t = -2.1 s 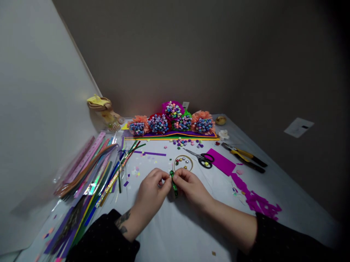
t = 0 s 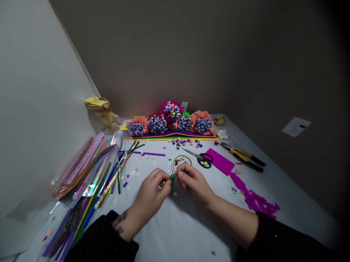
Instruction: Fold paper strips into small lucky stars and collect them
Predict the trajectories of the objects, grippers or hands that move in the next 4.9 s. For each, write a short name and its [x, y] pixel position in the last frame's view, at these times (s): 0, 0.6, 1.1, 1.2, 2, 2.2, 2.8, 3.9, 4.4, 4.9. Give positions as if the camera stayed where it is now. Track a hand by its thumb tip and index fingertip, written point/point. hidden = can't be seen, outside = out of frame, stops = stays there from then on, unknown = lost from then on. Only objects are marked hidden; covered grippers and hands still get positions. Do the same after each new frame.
shiny green paper strip: [173, 180] [176, 181] [183, 164] [183, 163] [171, 171] [174, 169] [176, 172] stops
right hand: [176, 173]/[178, 176] [179, 177]/[178, 182] [199, 151]/[199, 154] [198, 150]/[198, 153] [171, 180]/[176, 183] [174, 178]/[178, 181] [173, 178]/[177, 180] [173, 179]/[178, 181] [175, 173]/[180, 178] [172, 182]/[173, 178]

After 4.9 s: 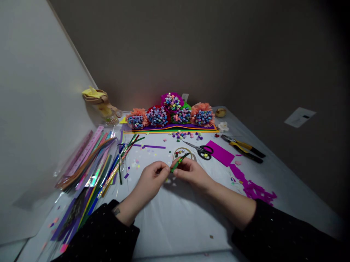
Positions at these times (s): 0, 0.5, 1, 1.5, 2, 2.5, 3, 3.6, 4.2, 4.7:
shiny green paper strip: [178, 163] [176, 162] [175, 164] [172, 162] [173, 163] [173, 164] [172, 165] [171, 166] [171, 165] [173, 163]
right hand: [173, 173]/[173, 169] [173, 169]/[178, 171] [174, 169]/[179, 171] [170, 173]/[175, 173] [171, 174]/[177, 174] stops

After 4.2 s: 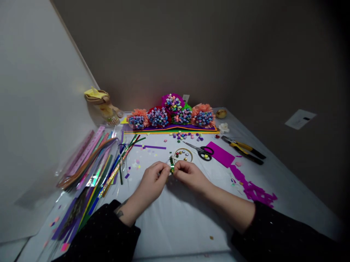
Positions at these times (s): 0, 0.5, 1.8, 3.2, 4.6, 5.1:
shiny green paper strip: [172, 165] [173, 163] [173, 165] [164, 163] [164, 158] [166, 159]

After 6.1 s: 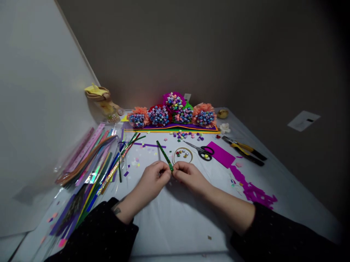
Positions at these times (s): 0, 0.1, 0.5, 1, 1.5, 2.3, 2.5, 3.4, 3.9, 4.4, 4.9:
shiny green paper strip: [166, 158] [165, 159] [166, 159] [168, 158] [174, 158] [175, 159] [175, 158] [173, 158] [172, 158] [170, 158] [160, 157]

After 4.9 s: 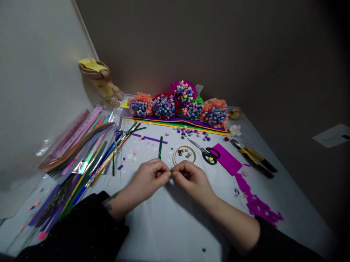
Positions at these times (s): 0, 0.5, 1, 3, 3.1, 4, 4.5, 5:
shiny green paper strip: [160, 154] [164, 156] [165, 156] [163, 154] [161, 152] [169, 166] [151, 176] [163, 199]

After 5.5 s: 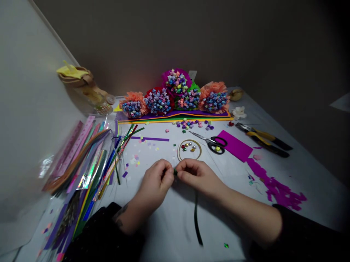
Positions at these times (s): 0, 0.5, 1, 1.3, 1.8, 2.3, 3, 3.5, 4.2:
shiny green paper strip: [196, 207] [205, 205] [206, 204] [184, 170] [181, 167] [179, 168] [173, 168] stops
left hand: [171, 169]/[170, 176] [172, 169]/[173, 175] [173, 168]/[172, 175] [169, 168]/[168, 174] [174, 174]/[174, 180] [177, 172]/[175, 176] [175, 169]/[172, 174] [176, 169]/[173, 174] [177, 172]/[178, 176]

